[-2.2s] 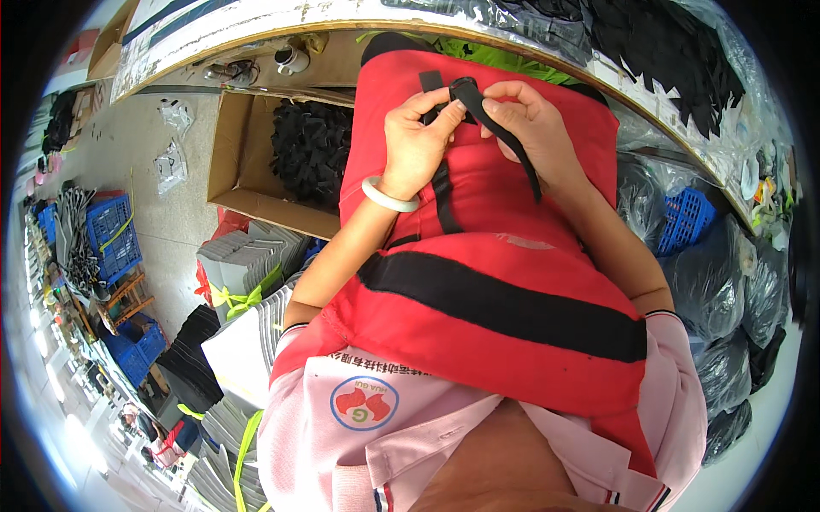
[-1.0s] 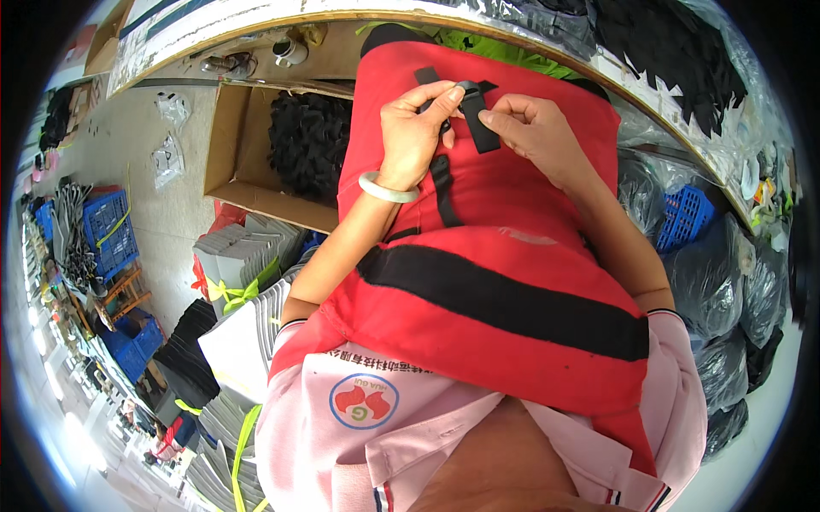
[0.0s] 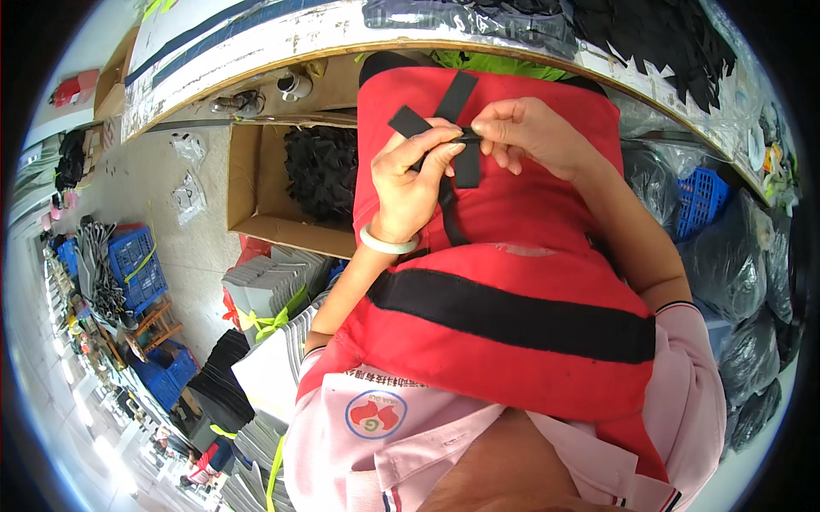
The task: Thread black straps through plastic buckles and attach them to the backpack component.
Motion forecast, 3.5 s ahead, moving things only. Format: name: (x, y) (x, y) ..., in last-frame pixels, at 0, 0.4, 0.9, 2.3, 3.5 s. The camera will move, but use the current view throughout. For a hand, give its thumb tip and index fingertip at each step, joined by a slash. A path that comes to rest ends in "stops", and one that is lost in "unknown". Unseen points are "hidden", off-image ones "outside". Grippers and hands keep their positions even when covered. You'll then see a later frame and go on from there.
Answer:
black webbing strap: (464, 138) (468, 159) (466, 171) (474, 149) (460, 141)
black webbing strap with buckle: (409, 124) (420, 124) (420, 138) (422, 145) (430, 180)
black plastic buckle: (466, 134) (470, 148) (463, 150) (461, 168) (440, 142)
left hand: (456, 148)/(458, 136) (459, 154)/(463, 143) (456, 165)/(457, 153) (453, 172)/(455, 161) (429, 128)/(454, 127)
right hand: (479, 124)/(480, 141) (482, 143)/(484, 156) (477, 150)/(477, 157) (491, 126)/(492, 124) (457, 142)/(447, 130)

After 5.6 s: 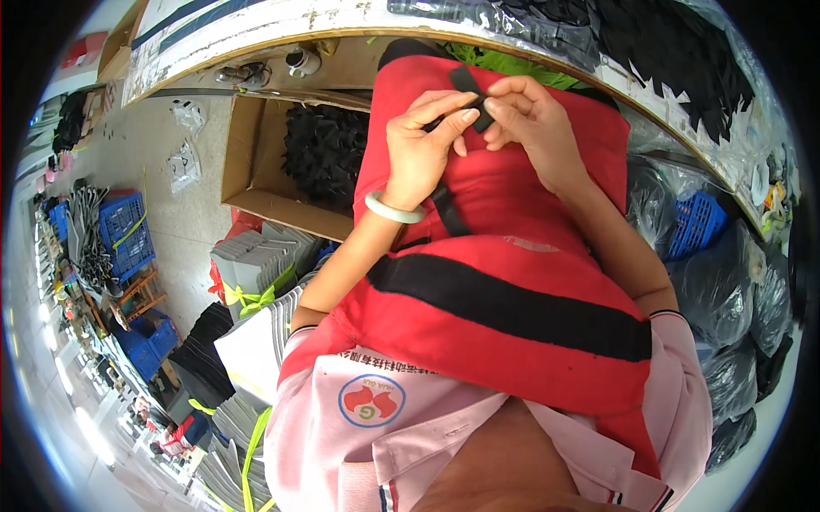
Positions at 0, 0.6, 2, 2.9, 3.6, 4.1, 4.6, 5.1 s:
black webbing strap: (471, 100) (479, 120) hidden hidden hidden hidden hidden hidden
black plastic buckle: (475, 104) (480, 136) hidden hidden hidden hidden hidden hidden
black webbing strap: hidden hidden (571, 135) (509, 170) (509, 157) (505, 154) (490, 118) (480, 133)
black plastic buckle: hidden hidden (462, 141) (466, 127) (471, 125) (470, 119) stops
left hand: (471, 114)/(471, 100) (472, 142)/(479, 132) (452, 123)/(468, 111) (470, 139)/(474, 122) (474, 139)/(471, 135) (459, 117)/(470, 127) (466, 113)/(475, 112) (471, 129)/(473, 115)
right hand: (495, 102)/(490, 109) (495, 103)/(494, 103) (559, 92)/(556, 80) (484, 134)/(479, 145) (490, 115)/(482, 98) (483, 121)/(475, 113) (501, 103)/(501, 104) (487, 125)/(491, 130)

